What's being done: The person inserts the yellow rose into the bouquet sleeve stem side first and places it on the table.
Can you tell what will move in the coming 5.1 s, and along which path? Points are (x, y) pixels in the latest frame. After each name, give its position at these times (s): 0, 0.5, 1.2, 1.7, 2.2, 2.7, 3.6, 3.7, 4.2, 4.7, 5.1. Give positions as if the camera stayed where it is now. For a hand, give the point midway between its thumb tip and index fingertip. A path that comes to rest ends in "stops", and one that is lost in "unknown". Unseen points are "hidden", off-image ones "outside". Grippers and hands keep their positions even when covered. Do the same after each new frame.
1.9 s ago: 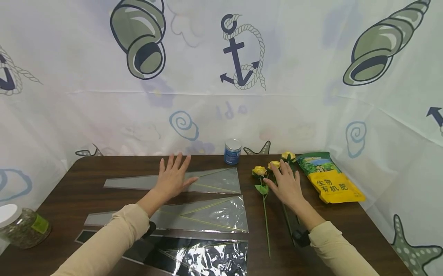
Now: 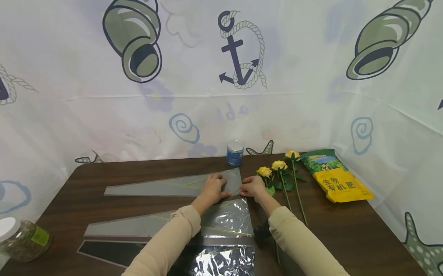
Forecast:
yellow rose: (269, 189) (269, 189) (269, 189) (269, 189) (269, 189) (269, 189) (269, 189) (269, 189) (277, 199) (278, 166) (297, 157)
translucent gray bouquet sleeve: (183, 186) (183, 186) (183, 186) (183, 187) (183, 187) (184, 187) (175, 190) (174, 190) (175, 191) (174, 193) (178, 195)
left hand: (223, 187) (223, 186) (223, 186) (222, 184) (224, 175) (222, 177) (217, 176) stops
right hand: (235, 185) (233, 186) (233, 186) (231, 185) (229, 185) (229, 185) (242, 178) (252, 183) (261, 208) (257, 177) (257, 159)

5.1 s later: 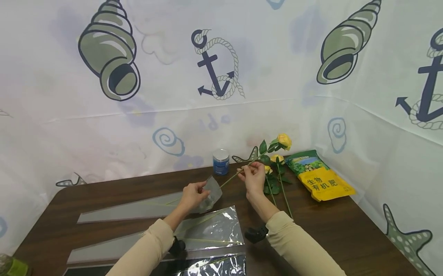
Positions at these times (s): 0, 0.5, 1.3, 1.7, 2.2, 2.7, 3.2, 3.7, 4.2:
yellow rose: (260, 157) (255, 160) (246, 165) (246, 167) (244, 167) (238, 174) (239, 173) (229, 181) (224, 187)
translucent gray bouquet sleeve: (159, 206) (160, 206) (169, 205) stops
left hand: (203, 187) (204, 186) (212, 181) (213, 183) (213, 182) (214, 180) (214, 181) (214, 178) (215, 177)
right hand: (241, 165) (234, 171) (225, 177) (230, 175) (232, 171) (223, 178) (235, 172) (228, 178) (222, 182)

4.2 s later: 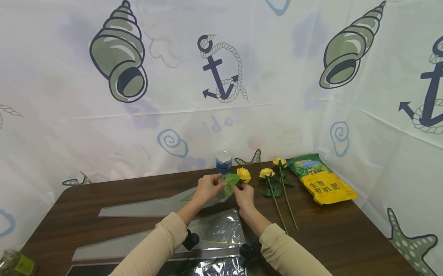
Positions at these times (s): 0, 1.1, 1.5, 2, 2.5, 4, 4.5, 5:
yellow rose: (228, 185) (230, 185) (230, 185) (229, 185) (223, 189) (222, 190) (218, 189) (213, 191)
left hand: (218, 179) (220, 179) (220, 178) (220, 178) (219, 176) (221, 174) (208, 189) (207, 190)
right hand: (225, 183) (234, 177) (233, 177) (237, 173) (232, 177) (223, 185) (229, 181) (224, 184)

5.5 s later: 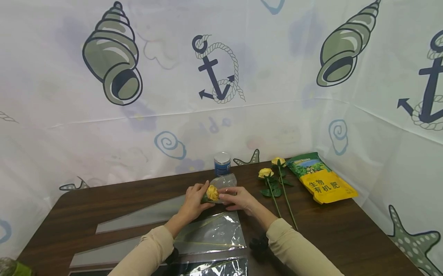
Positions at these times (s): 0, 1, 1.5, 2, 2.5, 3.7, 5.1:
yellow rose: (206, 197) (188, 197) stops
translucent gray bouquet sleeve: (187, 237) (187, 237) (187, 237) (187, 237) (187, 237) (144, 234) (154, 231)
left hand: (206, 192) (201, 193) (200, 194) (200, 197) (199, 193) (214, 232) (215, 228)
right hand: (214, 193) (227, 192) (227, 192) (228, 195) (237, 199) (231, 231) (229, 225)

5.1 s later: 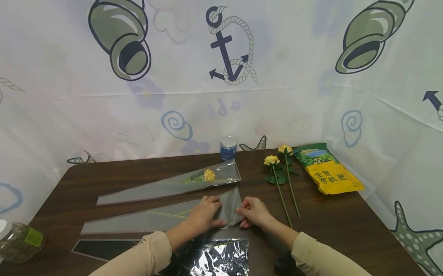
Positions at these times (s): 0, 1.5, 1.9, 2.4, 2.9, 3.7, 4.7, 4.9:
yellow rose: (277, 181) (277, 181) (277, 181) (277, 181) (274, 183) (284, 160) (269, 175) (268, 176)
translucent gray bouquet sleeve: (171, 217) (169, 218) (169, 217) (168, 215) (168, 216) (170, 216) (178, 212) (178, 212)
left hand: (219, 212) (226, 196) (224, 194) (224, 191) (225, 193) (225, 193) (231, 189) (231, 188)
right hand: (232, 210) (233, 205) (233, 201) (270, 185) (270, 194) (268, 167) (249, 185) (248, 185)

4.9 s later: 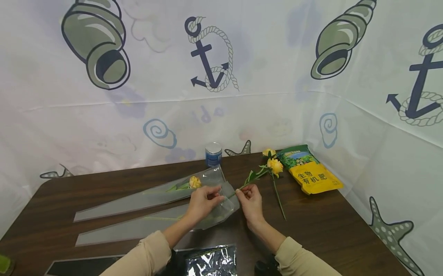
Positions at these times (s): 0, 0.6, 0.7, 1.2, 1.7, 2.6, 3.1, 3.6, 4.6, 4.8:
yellow rose: (253, 179) (257, 180) (255, 181) (245, 186) (246, 185) (235, 193) (239, 191) (236, 194) (230, 202) (227, 202)
right hand: (234, 190) (242, 182) (240, 183) (233, 189) (243, 183) (233, 189) (248, 183) (245, 182) (240, 186) (237, 188)

